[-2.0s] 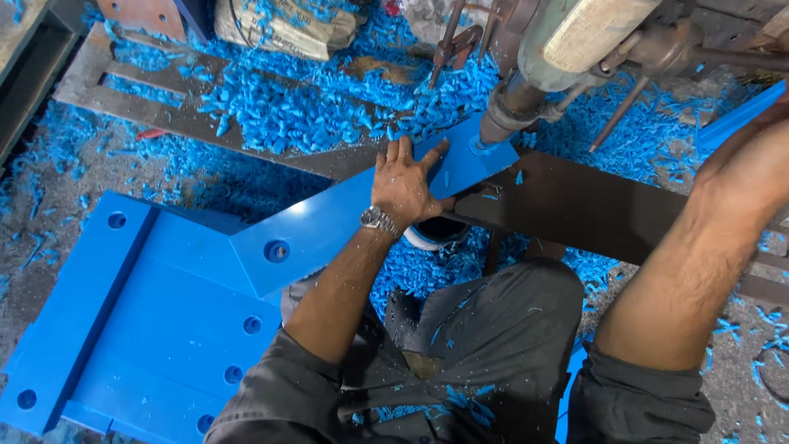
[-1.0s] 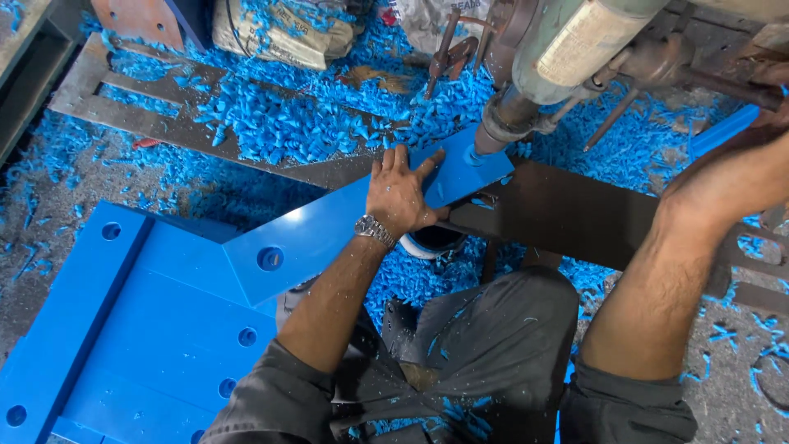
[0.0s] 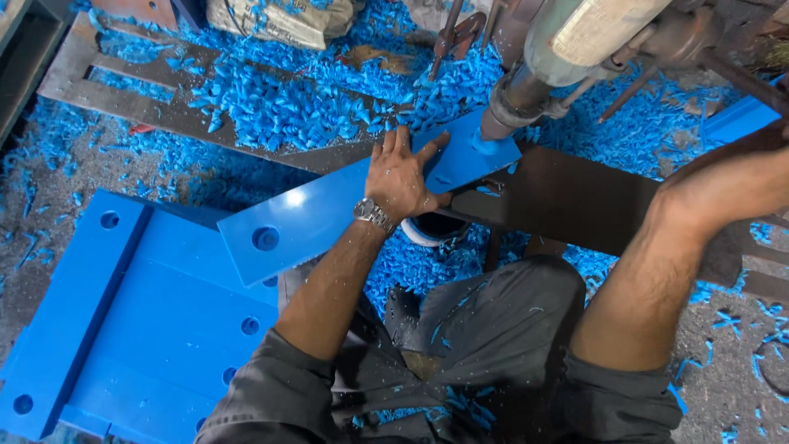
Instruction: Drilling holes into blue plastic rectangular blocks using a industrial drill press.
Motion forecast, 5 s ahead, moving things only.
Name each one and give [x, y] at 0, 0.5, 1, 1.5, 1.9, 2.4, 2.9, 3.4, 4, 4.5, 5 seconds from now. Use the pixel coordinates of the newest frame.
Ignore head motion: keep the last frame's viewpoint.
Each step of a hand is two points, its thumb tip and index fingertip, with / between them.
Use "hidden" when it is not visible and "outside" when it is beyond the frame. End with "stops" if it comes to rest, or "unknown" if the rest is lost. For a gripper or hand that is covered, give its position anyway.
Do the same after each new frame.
blue plastic block with holes: [360, 197] [362, 197] [361, 201] [360, 201] [359, 209] [359, 200] [358, 202] [354, 198] [355, 199] [355, 195] [342, 207]
drill press feed handle: [684, 39] [688, 31] [679, 39] [684, 40] [672, 46] [681, 38] [680, 46] [681, 45] [674, 48] [684, 66] [641, 38]
left hand: [446, 206]/[445, 137] [447, 201]/[444, 130] [446, 205]/[444, 136] [445, 206]/[443, 136] [443, 208]/[443, 136] [443, 208]/[443, 137] [444, 207]/[442, 137] [444, 206]/[443, 136] [443, 208]/[441, 138] [442, 213]/[440, 141] [433, 209]/[424, 138]
right hand: outside/[779, 94] outside/[781, 140] outside/[762, 143] outside/[761, 156] outside/[759, 144] outside/[754, 151] [788, 161]/[749, 167] [779, 171]/[750, 190] [771, 180]/[744, 198] [739, 66]/[696, 92] [635, 136]/[589, 171]

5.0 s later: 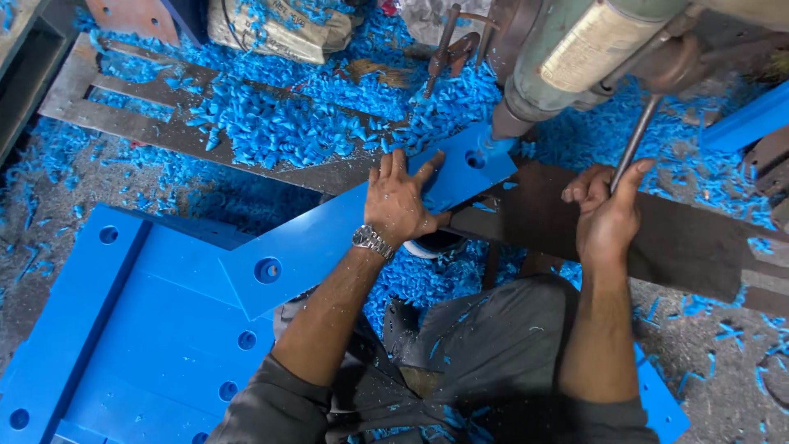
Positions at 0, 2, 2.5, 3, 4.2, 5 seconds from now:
blue plastic block with holes: [360, 222] [126, 326] [116, 326] [138, 349] stops
blue plastic block with holes: hidden hidden hidden hidden [550, 364] [558, 398]
drill press feed handle: [669, 64] hidden hidden hidden hidden [606, 128]
left hand: [445, 221]/[441, 149] [187, 310]/[164, 262] [175, 299]/[164, 267] [341, 311]/[338, 283] [562, 395]/[569, 373] [559, 409]/[572, 390]

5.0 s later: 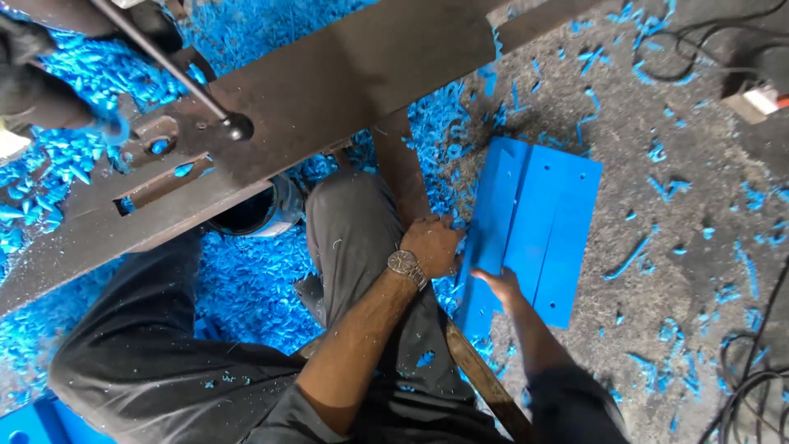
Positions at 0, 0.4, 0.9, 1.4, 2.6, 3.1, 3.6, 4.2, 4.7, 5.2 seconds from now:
blue plastic block with holes: [492, 234] [546, 290] [286, 368] outside [92, 438] [120, 385] [138, 319] [145, 294] [116, 311] [137, 301]
drill press feed handle: [154, 52] [154, 52] [154, 52] [154, 52] [154, 52] outside outside outside outside outside
left hand: [456, 263]/[455, 239] [470, 288]/[483, 256] [331, 438]/[358, 339] outside/[90, 418] [160, 417]/[79, 362] [187, 357]/[130, 306] [196, 273]/[128, 229] [205, 230]/[128, 186] [169, 238]/[81, 200] [196, 236]/[118, 192]
right hand: [475, 271]/[496, 270] [561, 354]/[560, 308] [407, 403]/[376, 317] [212, 213]/[208, 192] [235, 49]/[221, 30] outside [207, 69]/[227, 89] [205, 66]/[220, 78] stops

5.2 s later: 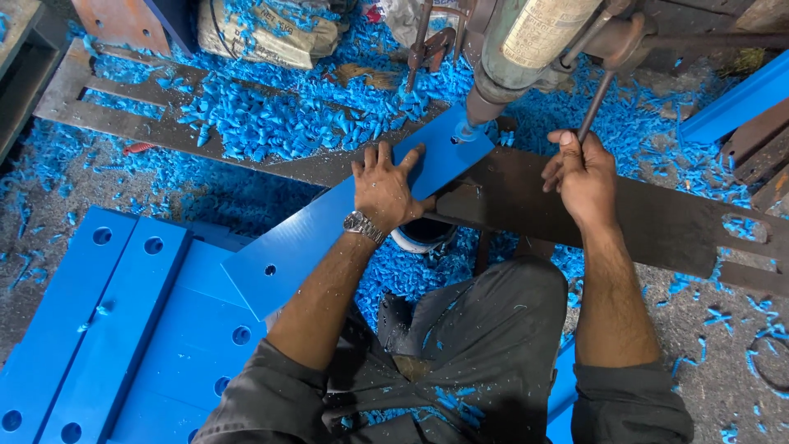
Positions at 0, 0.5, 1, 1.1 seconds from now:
right hand: [566, 133]/[551, 139] [577, 86]/[580, 84] outside outside

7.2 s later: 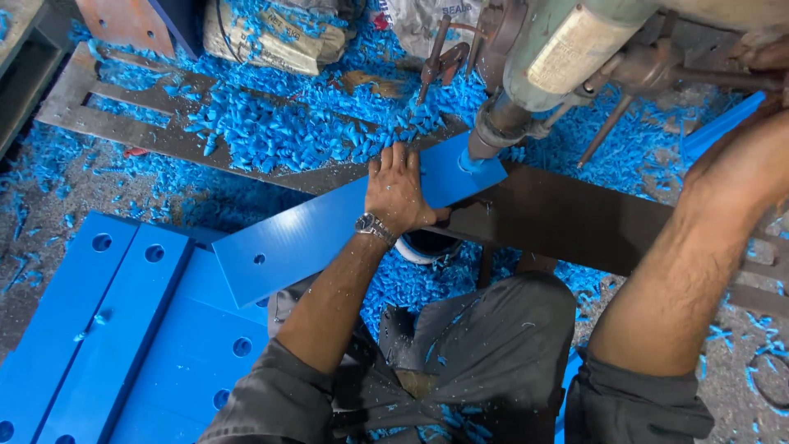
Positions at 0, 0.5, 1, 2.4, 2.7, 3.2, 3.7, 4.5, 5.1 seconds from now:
left hand: [443, 215]/[408, 153] [444, 214]/[411, 152] [444, 211]/[409, 149] [446, 212]/[420, 139] stops

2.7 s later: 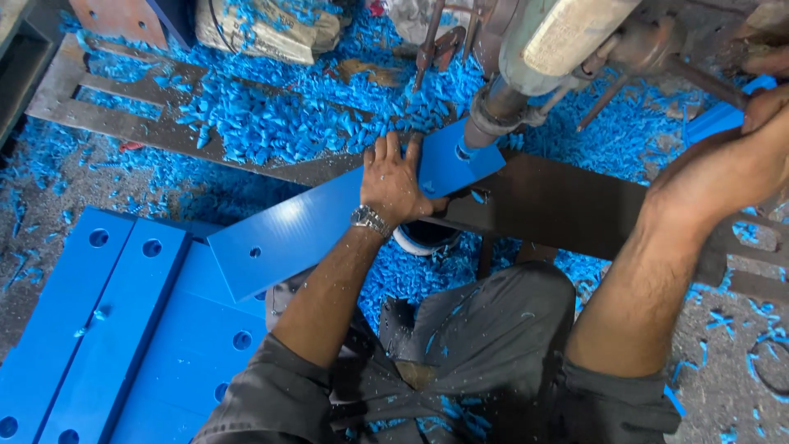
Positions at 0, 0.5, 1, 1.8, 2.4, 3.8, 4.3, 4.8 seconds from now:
right hand: outside/[742, 135] outside/[743, 109] outside/[734, 129] [785, 120]/[733, 142] [771, 130]/[729, 154] [771, 133]/[723, 146] [738, 149]/[712, 169] outside

